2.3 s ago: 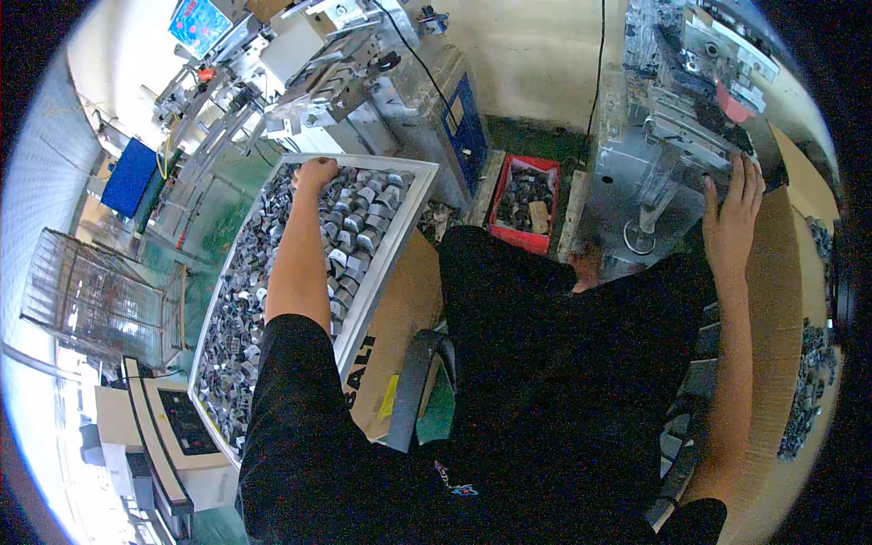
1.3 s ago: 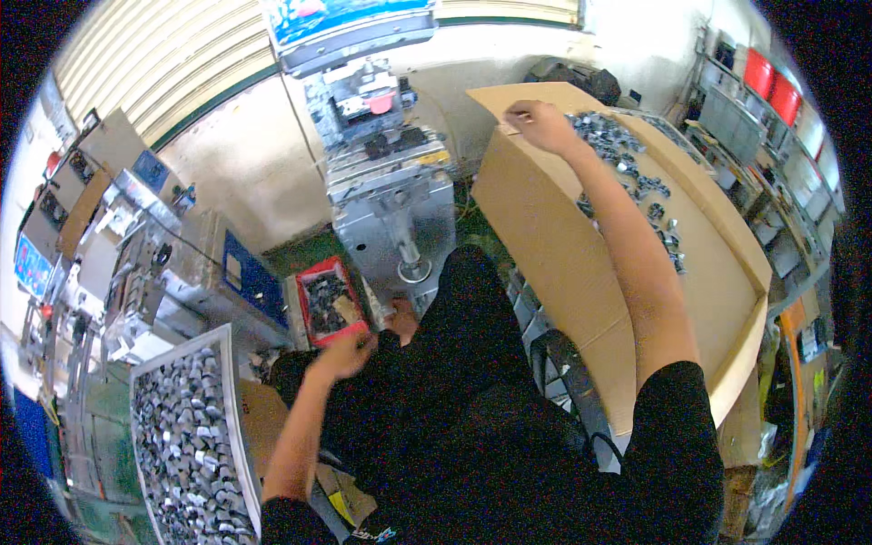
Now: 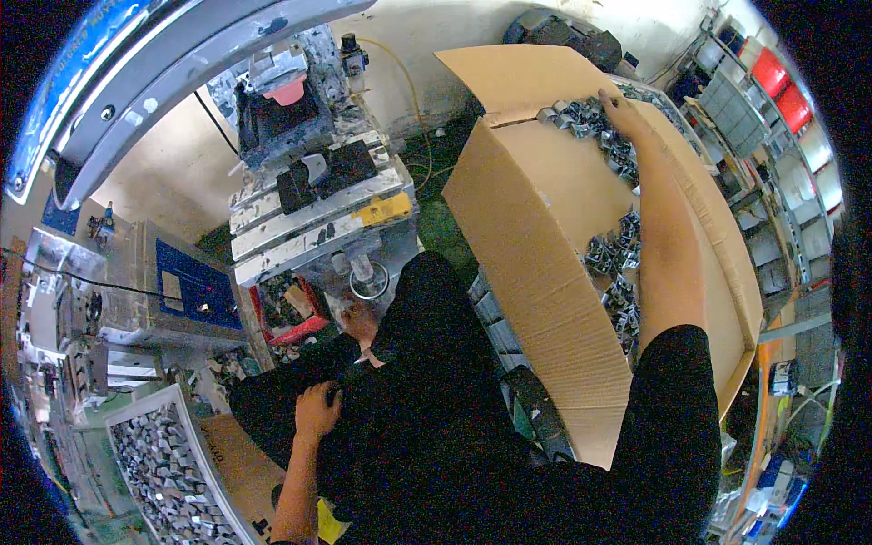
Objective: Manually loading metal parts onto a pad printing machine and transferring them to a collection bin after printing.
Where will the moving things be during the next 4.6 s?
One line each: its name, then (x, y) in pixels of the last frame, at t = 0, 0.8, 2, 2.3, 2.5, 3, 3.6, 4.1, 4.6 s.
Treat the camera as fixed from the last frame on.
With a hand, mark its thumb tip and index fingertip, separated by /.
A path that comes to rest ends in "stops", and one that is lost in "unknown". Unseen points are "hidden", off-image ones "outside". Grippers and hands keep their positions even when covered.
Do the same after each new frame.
curved grey metal part: (315, 166) (315, 166) (315, 166) (315, 166) (298, 162) (305, 136) (302, 129) (231, 289) (154, 483)
curved grey metal part: hidden (570, 145) (520, 134) (507, 136) (504, 132) (372, 138) (320, 153) (293, 180) hidden
left hand: (339, 394)/(332, 384) (346, 394)/(339, 380) (339, 380)/(338, 363) (273, 270)/(270, 246) (303, 179)/(292, 154) (307, 153)/(286, 135) (291, 133)/(282, 133) (227, 316)/(225, 292) (160, 491)/(150, 484)
right hand: (599, 94)/(613, 97) (572, 155)/(569, 146) (524, 148)/(523, 118) (520, 150)/(512, 121) (512, 145)/(508, 119) (388, 154)/(388, 133) (320, 158)/(324, 145) (316, 197)/(320, 155) (354, 221)/(346, 177)

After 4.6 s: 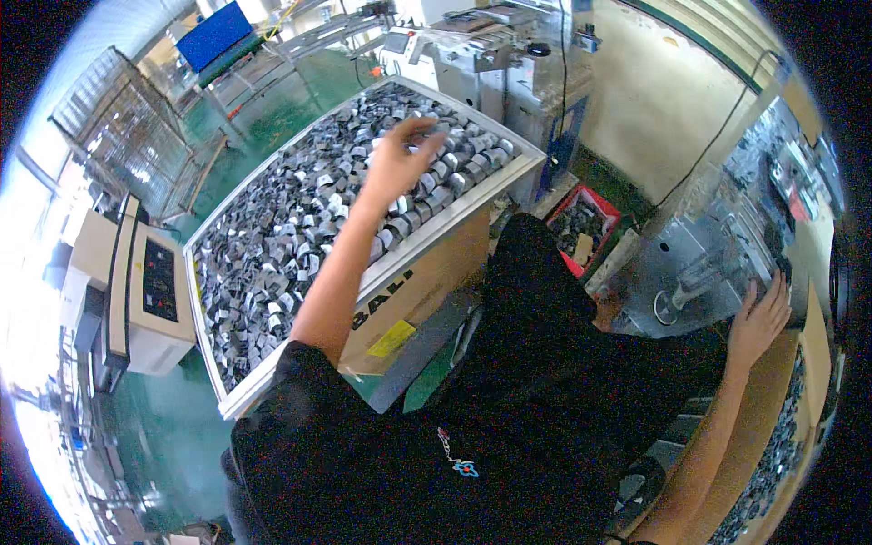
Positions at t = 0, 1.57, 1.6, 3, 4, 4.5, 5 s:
curved grey metal part: hidden hidden hidden (780, 241) (678, 225) (352, 100) (341, 128)
left hand: (442, 138)/(432, 125) (326, 133)/(325, 121) (335, 126)/(333, 114) (781, 263)/(782, 234) (674, 240)/(682, 215) (358, 100)/(346, 98) (350, 135)/(344, 130)
right hand: (759, 283)/(780, 267) (815, 357)/(819, 349) (816, 371)/(820, 362) (807, 281)/(810, 278) (796, 270)/(792, 254) (825, 357)/(823, 343) (806, 395)/(810, 388)

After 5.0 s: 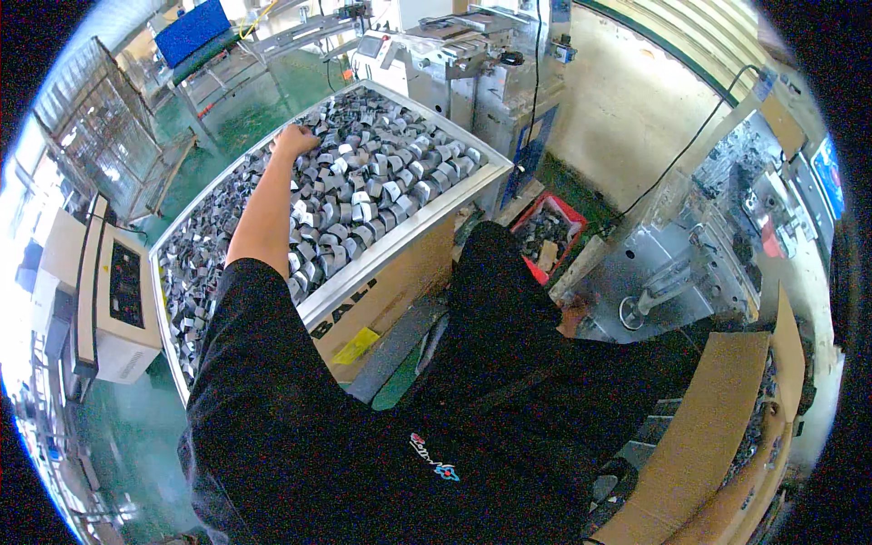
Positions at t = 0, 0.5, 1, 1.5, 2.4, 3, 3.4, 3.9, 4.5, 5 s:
curved grey metal part: hidden hidden (754, 257) (752, 247) (756, 223) (546, 99) (344, 107) (335, 122) hidden hidden
curved grey metal part: hidden hidden hidden (778, 277) (760, 249) hidden hidden hidden hidden hidden
left hand: (317, 141)/(311, 135) (311, 102)/(307, 101) (642, 140)/(641, 132) (752, 268)/(752, 242) (763, 227)/(748, 213) (562, 110)/(552, 100) (358, 114)/(350, 107) (346, 128)/(339, 121) (604, 121)/(608, 113) (750, 245)/(755, 242)
right hand: (781, 393)/(784, 386) (774, 392)/(777, 393) (795, 416)/(792, 409) (784, 277)/(784, 272) (760, 249)/(760, 248) (754, 247)/(757, 253) (772, 262)/(773, 257) (782, 264)/(775, 253) (781, 381)/(789, 376) (782, 402)/(785, 402)

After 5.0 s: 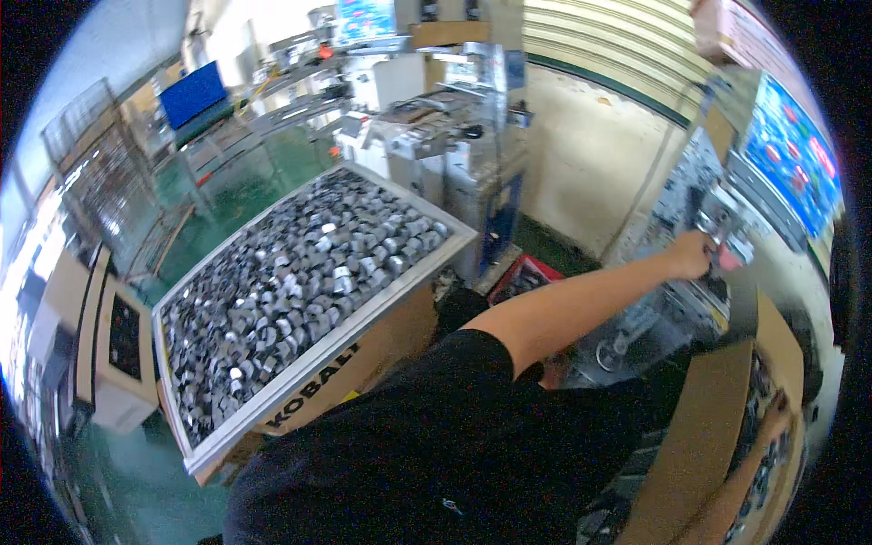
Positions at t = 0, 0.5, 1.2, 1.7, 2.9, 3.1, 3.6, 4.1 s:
curved grey metal part: hidden (703, 260) (704, 241) (689, 218) (340, 196) (332, 182) hidden hidden
curved grey metal part: hidden (776, 350) (713, 264) (692, 257) stops
left hand: (707, 260)/(712, 256) (710, 272)/(708, 254) (711, 239)/(700, 232) (694, 216)/(686, 213) (348, 202)/(337, 197) (343, 185)/(333, 184) (511, 156)/(495, 161) (675, 218)/(684, 211)
right hand: (781, 395)/(785, 393) (774, 348)/(780, 346) (713, 272)/(716, 264) (702, 267)/(711, 264) (678, 301)/(709, 286) (677, 301)/(708, 284) (712, 314)/(711, 307) (772, 385)/(775, 381)

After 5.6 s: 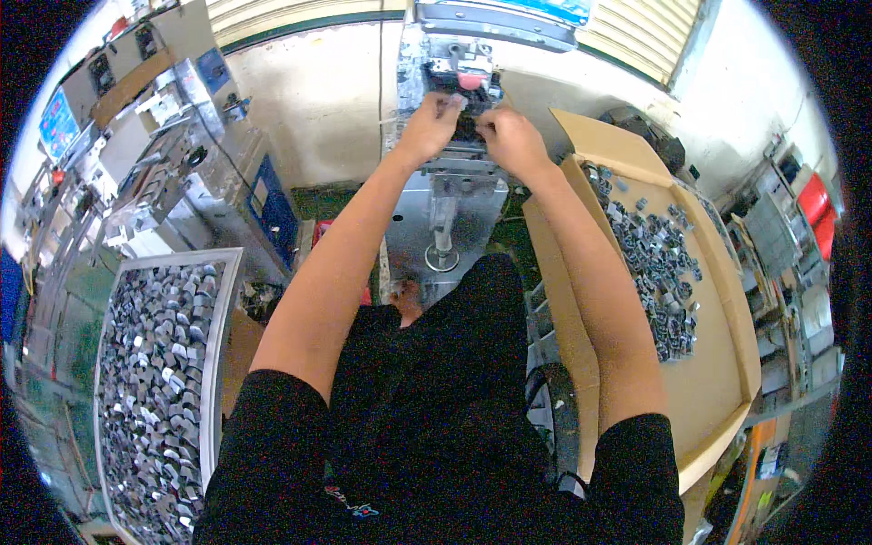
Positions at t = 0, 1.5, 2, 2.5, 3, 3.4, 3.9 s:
curved grey metal part: (456, 102) (120, 287) hidden hidden hidden hidden hidden
curved grey metal part: (478, 124) hidden (468, 126) (468, 126) (468, 126) (471, 115) (463, 107)
curved grey metal part: hidden hidden hidden (658, 205) (613, 132) (503, 107) (484, 118)
left hand: (458, 99)/(443, 99) (123, 281)/(121, 285) (336, 132)/(338, 135) (436, 102)/(442, 95) (477, 119)/(479, 114) (479, 121)/(463, 105) (472, 104)/(457, 103)
right hand: (479, 128)/(481, 126) (467, 187)/(487, 145) (613, 155)/(610, 150) (654, 199)/(657, 201) (627, 138)/(628, 131) (513, 109)/(514, 98) (495, 125)/(485, 115)

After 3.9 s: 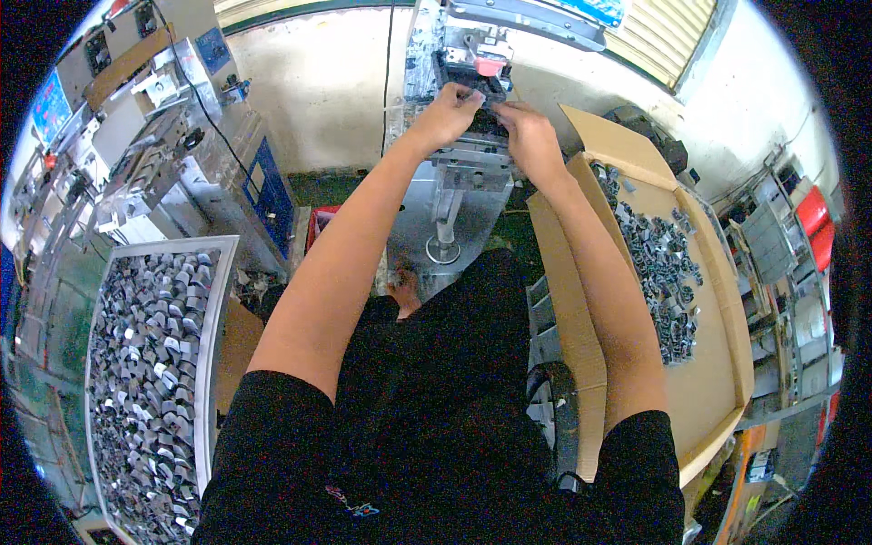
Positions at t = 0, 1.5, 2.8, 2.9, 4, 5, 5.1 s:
curved grey metal part: (474, 98) (108, 286) hidden hidden hidden hidden hidden
curved grey metal part: (495, 110) hidden (474, 117) (474, 117) (471, 113) (471, 92) (475, 91)
curved grey metal part: hidden hidden hidden hidden (633, 120) (494, 95) (498, 97)
left hand: (484, 96)/(466, 94) (114, 279)/(103, 282) (335, 112)/(339, 110) (364, 108)/(366, 106) (489, 119)/(477, 107) (479, 89)/(465, 88) (484, 89)/(471, 87)
right hand: (505, 118)/(496, 108) (467, 175)/(493, 133) (567, 135)/(566, 130) (583, 133)/(583, 130) (639, 119)/(637, 118) (488, 97)/(494, 97) (490, 100)/(497, 100)

